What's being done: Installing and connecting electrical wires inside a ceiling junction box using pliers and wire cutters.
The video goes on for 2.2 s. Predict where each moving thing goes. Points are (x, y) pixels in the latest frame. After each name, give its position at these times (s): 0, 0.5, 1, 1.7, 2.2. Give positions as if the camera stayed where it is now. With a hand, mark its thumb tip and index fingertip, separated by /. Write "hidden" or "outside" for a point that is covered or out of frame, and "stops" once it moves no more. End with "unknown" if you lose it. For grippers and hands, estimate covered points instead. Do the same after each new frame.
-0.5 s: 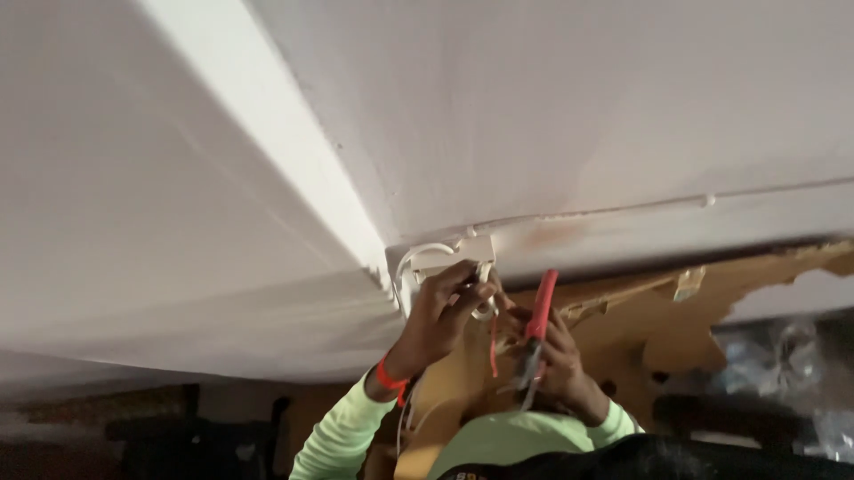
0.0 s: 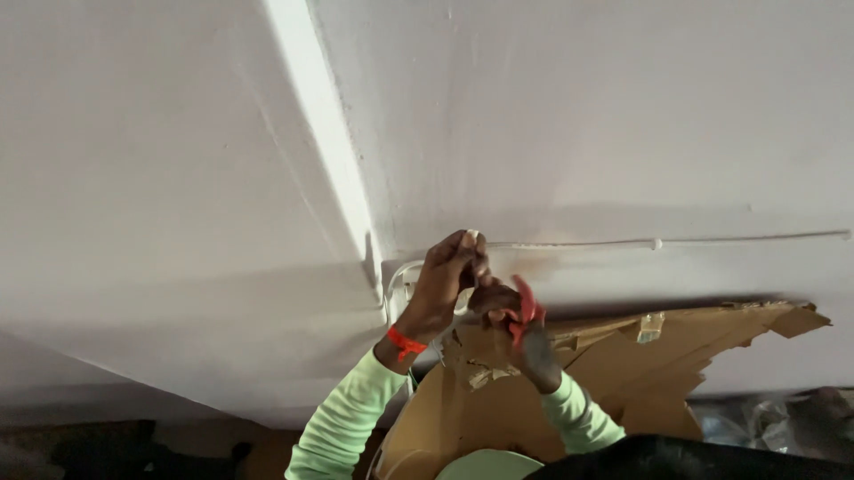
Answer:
red-handled pliers: (523, 317) (531, 341) (525, 365) (492, 401) (502, 383)
white electrical cable with exposed wires: (475, 260) (472, 279) (472, 298) (468, 288) (503, 262)
left hand: (472, 239)/(482, 260) (470, 247)/(473, 272) (467, 243)/(473, 270) (487, 222)/(491, 249) (514, 237)/(509, 258)
right hand: (486, 311)/(481, 306) (482, 334)/(478, 335) (479, 353)/(471, 359) (475, 346)/(467, 317) (472, 324)/(458, 317)

